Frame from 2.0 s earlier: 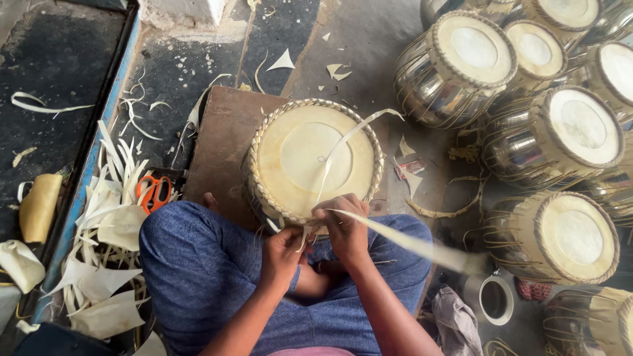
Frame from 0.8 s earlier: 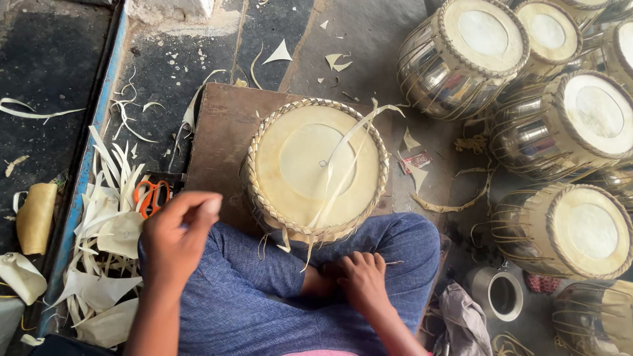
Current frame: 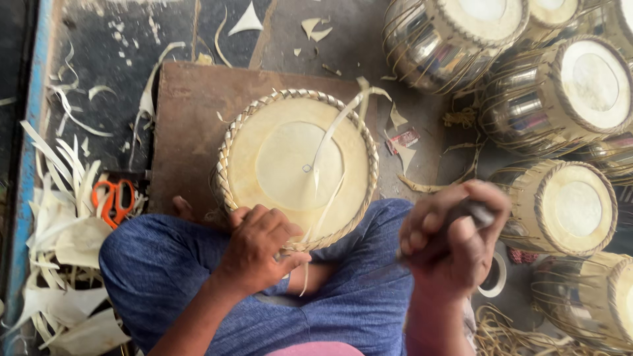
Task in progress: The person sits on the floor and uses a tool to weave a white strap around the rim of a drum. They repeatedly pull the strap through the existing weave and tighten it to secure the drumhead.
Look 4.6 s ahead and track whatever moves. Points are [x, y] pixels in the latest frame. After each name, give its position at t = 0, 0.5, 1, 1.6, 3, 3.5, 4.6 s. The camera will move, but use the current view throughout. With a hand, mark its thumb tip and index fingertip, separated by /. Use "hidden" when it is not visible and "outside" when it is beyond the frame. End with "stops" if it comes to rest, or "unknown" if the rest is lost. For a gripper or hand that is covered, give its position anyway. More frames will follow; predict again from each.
metal tabla drum with braided rim: [297, 168] [288, 166] [288, 166] [285, 166] [278, 162] [290, 168] [296, 200]
awl with dark wooden handle: [435, 240] [365, 191] [345, 183] [369, 216] [375, 263] [345, 287] [362, 347]
white rawhide strap: [328, 133] [328, 133] [328, 133] [328, 133] [328, 133] [328, 133] [337, 234]
left hand: [307, 261]/[298, 235] [325, 253]/[308, 237] [321, 249]/[310, 238] [319, 247]/[310, 234] [316, 237]/[306, 233] [315, 242]/[305, 238] [319, 235]/[318, 235]
right hand: [458, 228]/[465, 196] [400, 195]/[418, 170] [368, 197]/[389, 170] [393, 222]/[400, 201] [380, 285]/[370, 254] [342, 297]/[338, 261] [342, 237]/[335, 200]

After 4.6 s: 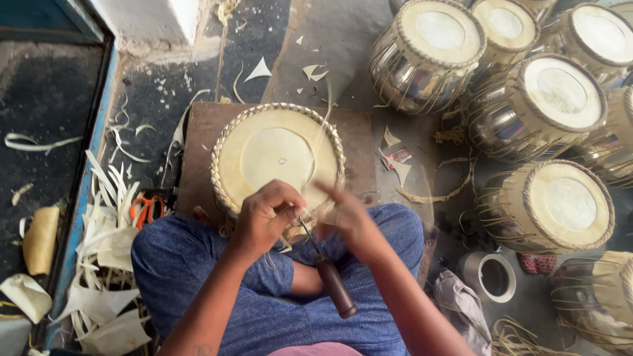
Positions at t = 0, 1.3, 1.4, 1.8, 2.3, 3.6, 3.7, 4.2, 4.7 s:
awl with dark wooden handle: [328, 274] [328, 274] [328, 274] [328, 274] [328, 274] [318, 260] [319, 260] [375, 270] [352, 257]
white rawhide strap: [307, 193] [325, 185] [325, 188] [320, 189] [334, 182] [309, 166] [309, 166] [306, 174] [309, 171]
left hand: [300, 208]/[298, 206] [326, 252]/[327, 246] [331, 259]/[327, 248] [328, 250]/[333, 257] [339, 256]/[337, 257] [286, 207]/[280, 207] [287, 206]/[281, 204] [292, 214]/[288, 210] [290, 207]/[283, 210]
right hand: [322, 213]/[317, 186] [334, 258]/[339, 232] [335, 261]/[342, 228] [344, 262]/[356, 219] [343, 258]/[352, 218] [310, 270]/[313, 242] [310, 270]/[313, 242] [383, 303]/[374, 264] [314, 249]/[310, 242]

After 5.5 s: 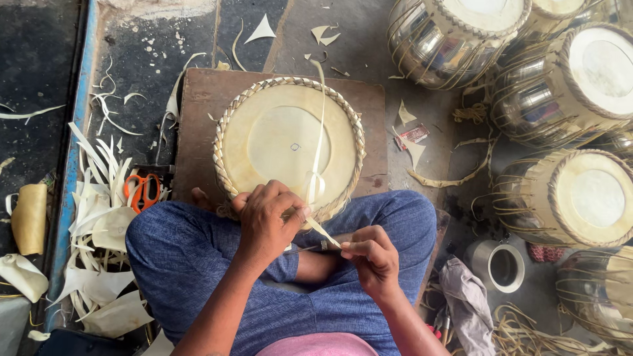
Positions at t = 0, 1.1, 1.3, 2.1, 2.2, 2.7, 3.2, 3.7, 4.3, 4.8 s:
metal tabla drum with braided rim: [289, 150] [287, 155] [287, 154] [289, 141] [291, 143] [295, 151] [280, 142] [272, 132] [267, 134] [265, 136]
awl with dark wooden handle: [334, 244] [334, 244] [334, 244] [352, 244] [354, 244] [363, 244] [361, 166] [290, 133] [340, 209] [337, 247]
white rawhide strap: [316, 225] [362, 266] [371, 264] [366, 265] [369, 267] [362, 257] stops
left hand: [308, 210]/[300, 210] [303, 213]/[294, 197] [297, 214]/[300, 209] [302, 231]/[301, 218] [304, 228]/[301, 217] [306, 239]/[304, 219] [308, 227]/[303, 219] [307, 223]/[301, 215] stops
right hand: [346, 249]/[344, 248] [443, 315]/[429, 323] [428, 282]/[398, 275] [319, 233]/[318, 238] [324, 234]/[323, 242] [371, 258]/[363, 234] [420, 165]/[429, 139] [330, 138]/[350, 126] [370, 244]/[352, 218] [353, 278]/[348, 235]

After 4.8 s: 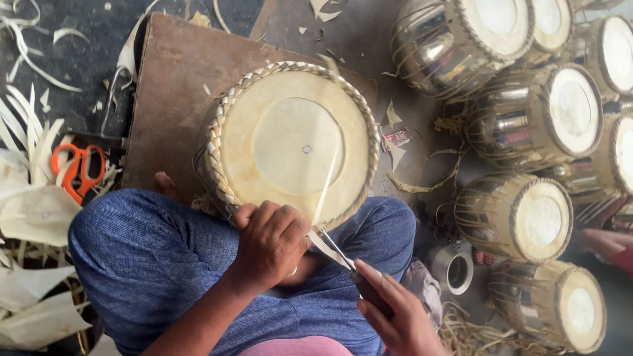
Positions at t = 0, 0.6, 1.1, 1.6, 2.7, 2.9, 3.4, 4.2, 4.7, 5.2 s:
metal tabla drum with braided rim: [291, 147] [310, 163] [312, 181] [312, 181] [314, 185] [313, 183] [322, 177] [321, 167] [328, 158] [323, 153]
awl with dark wooden handle: [364, 284] [339, 276] [350, 305] [350, 305] [327, 278] [326, 278] [430, 285] hidden hidden hidden
white rawhide strap: [336, 148] [336, 148] [374, 287] [336, 222] [304, 160] [308, 174] [315, 194] [317, 239] [383, 257] [362, 283]
left hand: [308, 238]/[307, 228] [309, 253]/[311, 229] [329, 246]/[337, 240] [330, 248]/[319, 242] [295, 208]/[285, 209] [301, 214]/[296, 211] [311, 233]/[306, 226] [305, 227]/[300, 225] [304, 251]/[310, 226] [301, 245]/[309, 234]
right hand: [360, 301]/[358, 257] [336, 279]/[328, 241] [359, 253]/[340, 263] [367, 285]/[367, 273] [313, 285]/[313, 249] [311, 284]/[308, 247] [410, 300]/[413, 267] [341, 248]/[355, 263] [343, 240]/[330, 261] [338, 250]/[340, 274]

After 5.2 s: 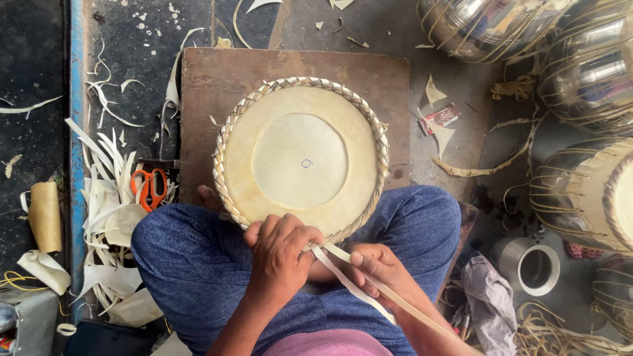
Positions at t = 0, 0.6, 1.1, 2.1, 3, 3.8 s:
metal tabla drum with braided rim: [301, 161] [290, 161] [309, 157] [292, 149] [296, 132] [309, 122]
awl with dark wooden handle: hidden hidden [404, 256] [340, 172] hidden hidden
white rawhide strap: [386, 290] [383, 107] stops
left hand: [315, 250]/[319, 240] [312, 241]/[310, 234] [309, 118]/[285, 125] [305, 92]/[288, 105] [334, 175]/[326, 179] [342, 181]/[333, 185]
right hand: [357, 254]/[362, 279] [357, 245]/[355, 233] [405, 277]/[400, 240] [343, 188]/[347, 158] [288, 170]/[292, 145] [316, 147]/[321, 154]

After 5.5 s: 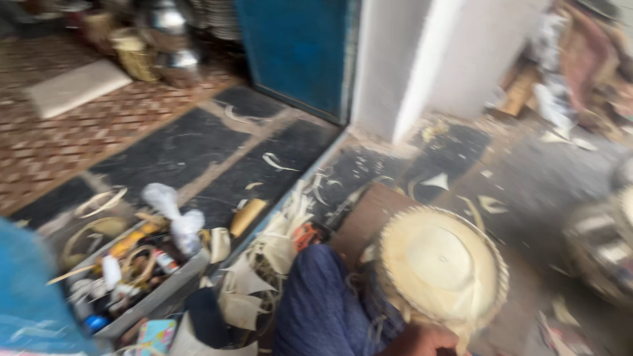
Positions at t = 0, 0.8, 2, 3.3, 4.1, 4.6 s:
metal tabla drum with braided rim: [435, 277] [440, 264] [434, 260] [446, 242] [434, 260] [437, 258]
awl with dark wooden handle: hidden [441, 348] [425, 344] [462, 326] outside outside
white rawhide strap: hidden [433, 271] [436, 255] hidden [454, 275] [449, 353]
left hand: outside [438, 311]/[434, 304] [447, 307]/[437, 304] [477, 244]/[472, 237] [435, 319]/[445, 308] [438, 313]/[436, 310]
right hand: [433, 313]/[449, 297] outside/[464, 350] [425, 348]/[432, 333] [445, 330]/[465, 310] [440, 323]/[448, 320] outside

